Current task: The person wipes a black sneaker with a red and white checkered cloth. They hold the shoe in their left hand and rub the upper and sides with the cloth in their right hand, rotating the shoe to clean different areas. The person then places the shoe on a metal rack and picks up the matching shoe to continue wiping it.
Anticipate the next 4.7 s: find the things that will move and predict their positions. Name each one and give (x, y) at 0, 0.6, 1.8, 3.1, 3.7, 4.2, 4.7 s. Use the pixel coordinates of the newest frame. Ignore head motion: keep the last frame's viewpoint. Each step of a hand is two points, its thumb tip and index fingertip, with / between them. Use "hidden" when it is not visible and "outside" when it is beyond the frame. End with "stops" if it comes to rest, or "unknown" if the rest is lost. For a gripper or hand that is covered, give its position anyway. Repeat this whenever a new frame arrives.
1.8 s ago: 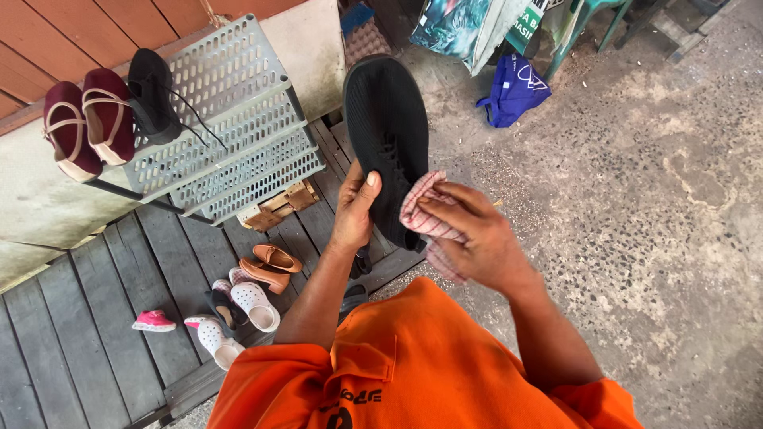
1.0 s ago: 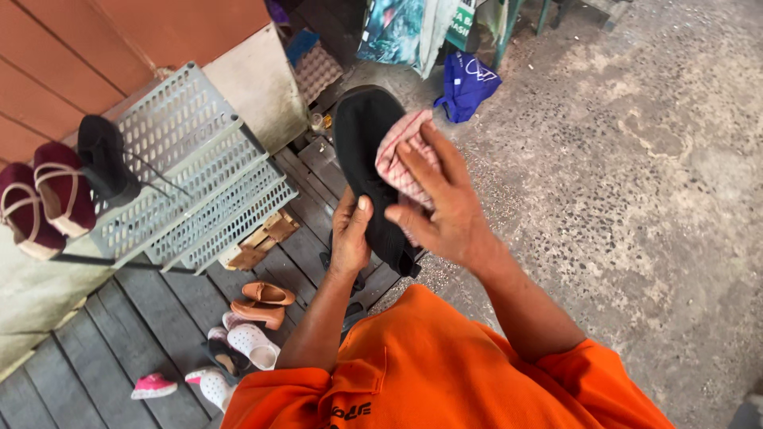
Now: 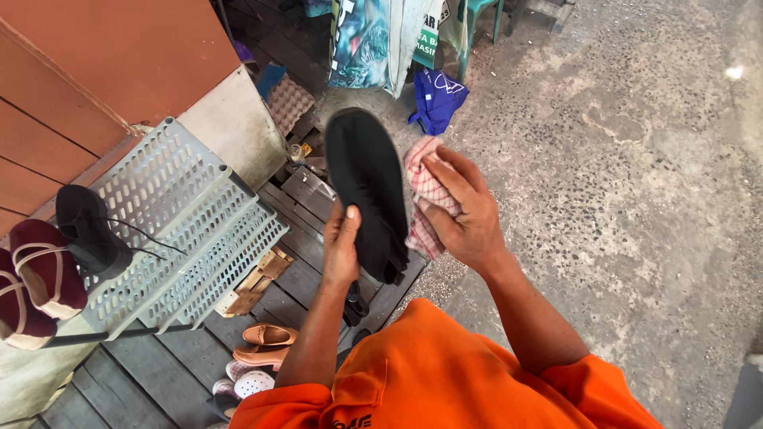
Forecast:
black sneaker: (370, 193) (324, 202) (297, 205) (228, 200) (210, 191) (208, 194) (235, 190)
red and white checkered cloth: (429, 191) (336, 174) (287, 146) (306, 208) (307, 208) (306, 216) (318, 213)
left hand: (353, 210)/(358, 184) (315, 219)/(309, 186) (298, 227)/(266, 217) (218, 229)/(230, 205) (199, 225)/(211, 193) (202, 225)/(202, 196) (236, 227)/(215, 202)
right hand: (426, 205)/(430, 163) (346, 202)/(330, 165) (305, 159)/(278, 143) (322, 210)/(283, 185) (325, 215)/(290, 187) (309, 221)/(278, 184) (321, 203)/(287, 182)

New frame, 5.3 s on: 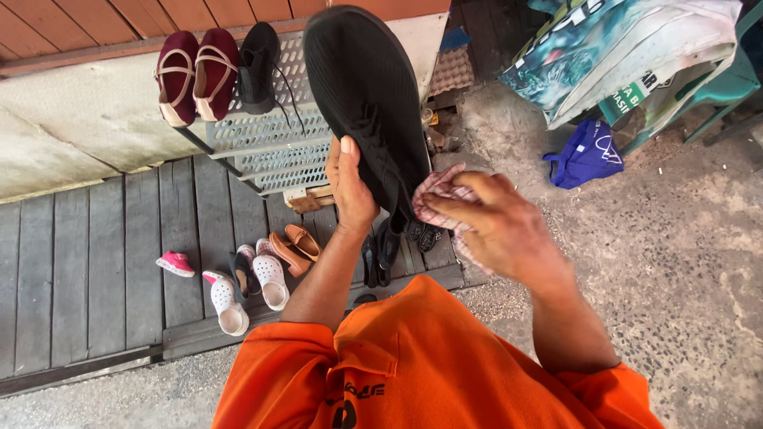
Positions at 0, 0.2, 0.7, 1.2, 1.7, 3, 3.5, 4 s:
black sneaker: (370, 113) (376, 118) (414, 139) (407, 137) (435, 184) (408, 137) (401, 118) (384, 99)
red and white checkered cloth: (444, 205) (454, 176) (463, 173) (452, 185) (503, 144) (441, 189) (425, 196) (412, 204)
left hand: (344, 143)/(358, 117) (347, 142)/(372, 120) (388, 152)/(420, 139) (366, 152)/(402, 143) (405, 203)/(431, 175) (387, 159)/(392, 135) (381, 141)/(376, 112) (366, 130)/(359, 100)
right hand: (463, 219)/(432, 205) (455, 191)/(454, 153) (476, 181)/(466, 146) (456, 198)/(449, 161) (503, 150)/(520, 100) (447, 197)/(428, 166) (434, 210)/(418, 172) (418, 219)/(402, 187)

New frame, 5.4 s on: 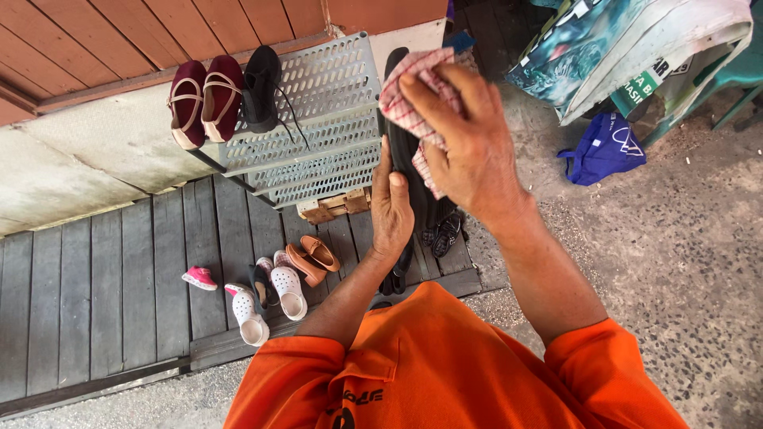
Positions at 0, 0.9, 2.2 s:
black sneaker: (403, 149) (336, 126) (393, 167)
red and white checkered cloth: (417, 105) (407, 218) (448, 181)
left hand: (396, 174)/(383, 141) (316, 148)/(358, 127) (363, 187)/(365, 155)
right hand: (429, 125)/(410, 84) (426, 240)/(394, 214) (455, 196)/(446, 160)

